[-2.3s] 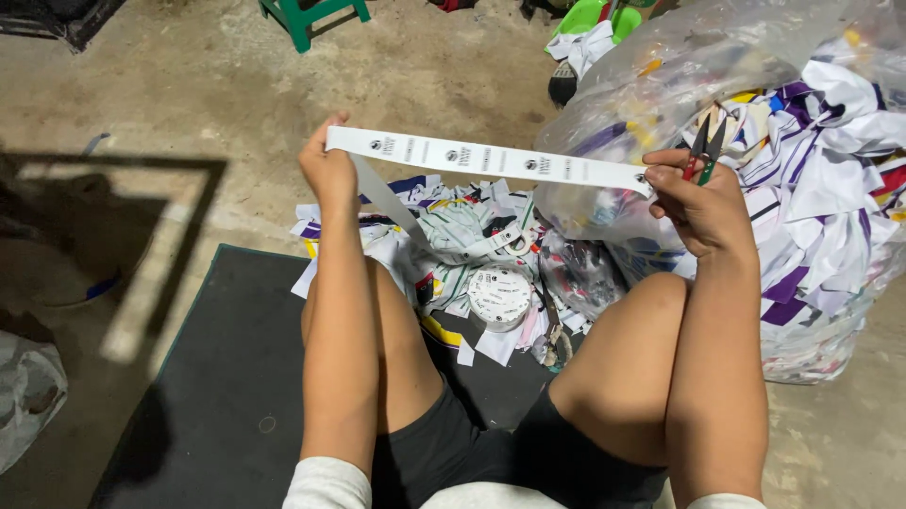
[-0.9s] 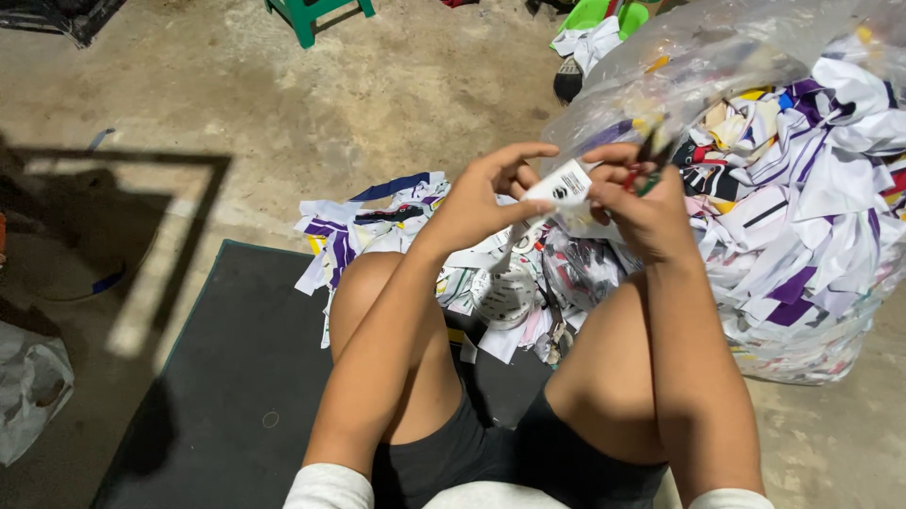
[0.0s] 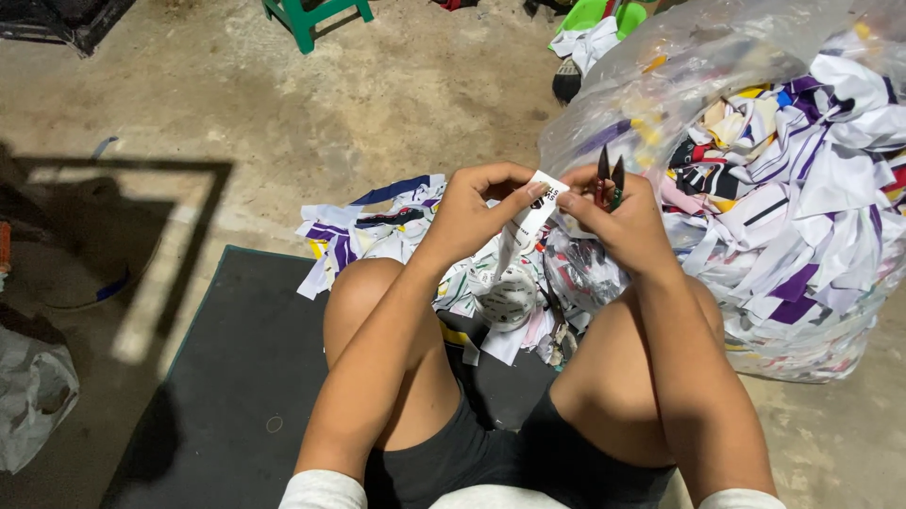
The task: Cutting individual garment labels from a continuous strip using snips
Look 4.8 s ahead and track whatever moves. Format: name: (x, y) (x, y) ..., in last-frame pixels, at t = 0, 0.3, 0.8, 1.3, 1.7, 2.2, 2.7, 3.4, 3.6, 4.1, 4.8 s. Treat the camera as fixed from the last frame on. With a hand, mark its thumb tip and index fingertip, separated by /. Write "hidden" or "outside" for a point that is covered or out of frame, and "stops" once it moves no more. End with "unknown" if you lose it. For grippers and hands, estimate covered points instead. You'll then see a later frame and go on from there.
white printed label strip: (537, 204) (537, 203) (542, 211) (542, 212) (542, 213) (543, 214) (544, 215) (545, 215) (547, 212) (545, 217) (606, 234)
red and green thread snips: (609, 181) (581, 185) (564, 184) (561, 185) (562, 186) (565, 186) (562, 187) (574, 183) (600, 189) (617, 184) (717, 158)
left hand: (542, 188)/(547, 180) (536, 184)/(545, 178) (546, 189)/(556, 181) (546, 191)/(558, 179) (546, 191)/(557, 179) (547, 194)/(558, 180) (547, 193)/(559, 180) (548, 194)/(559, 181) (549, 193)/(559, 182) (556, 189)/(563, 179) (574, 275)/(591, 205)
right hand: (559, 196)/(560, 183) (594, 183)/(571, 165) (570, 191)/(560, 174) (570, 192)/(561, 179) (571, 190)/(562, 180) (576, 188)/(567, 178) (570, 191)/(562, 179) (582, 184)/(573, 173) (620, 180)/(579, 173) (573, 187)/(576, 185) (651, 166)/(650, 170)

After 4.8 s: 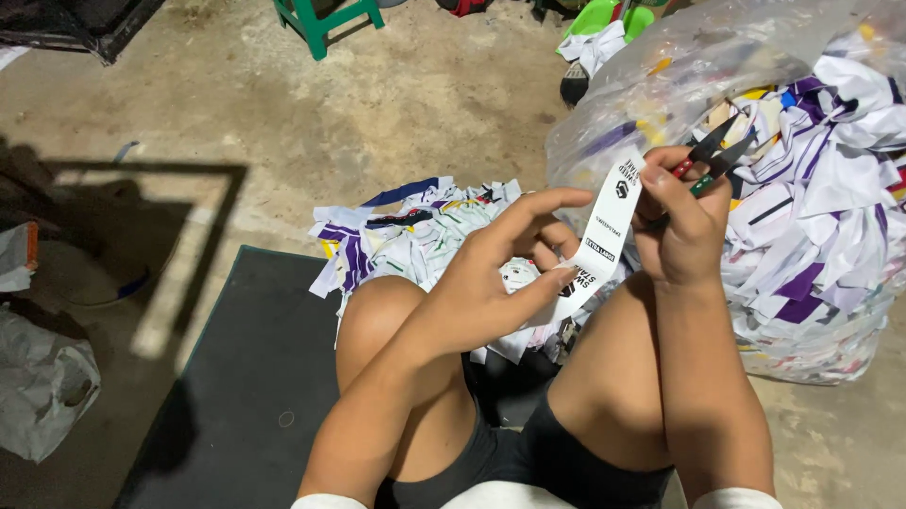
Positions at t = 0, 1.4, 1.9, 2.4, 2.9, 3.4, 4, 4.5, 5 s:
white printed label strip: (604, 232) (535, 231) (521, 225) (538, 231) (544, 236) stops
red and green thread snips: (711, 160) (627, 183) (616, 219) (599, 225) (585, 228) stops
left hand: (572, 269)/(588, 203) (539, 226)/(553, 182) (528, 204)/(539, 175) (552, 229)/(563, 189) (556, 235)/(570, 199) stops
right hand: (648, 168)/(647, 172) (599, 194)/(609, 166) (602, 223)/(604, 207) (594, 231)/(610, 231) (587, 231)/(598, 232) stops

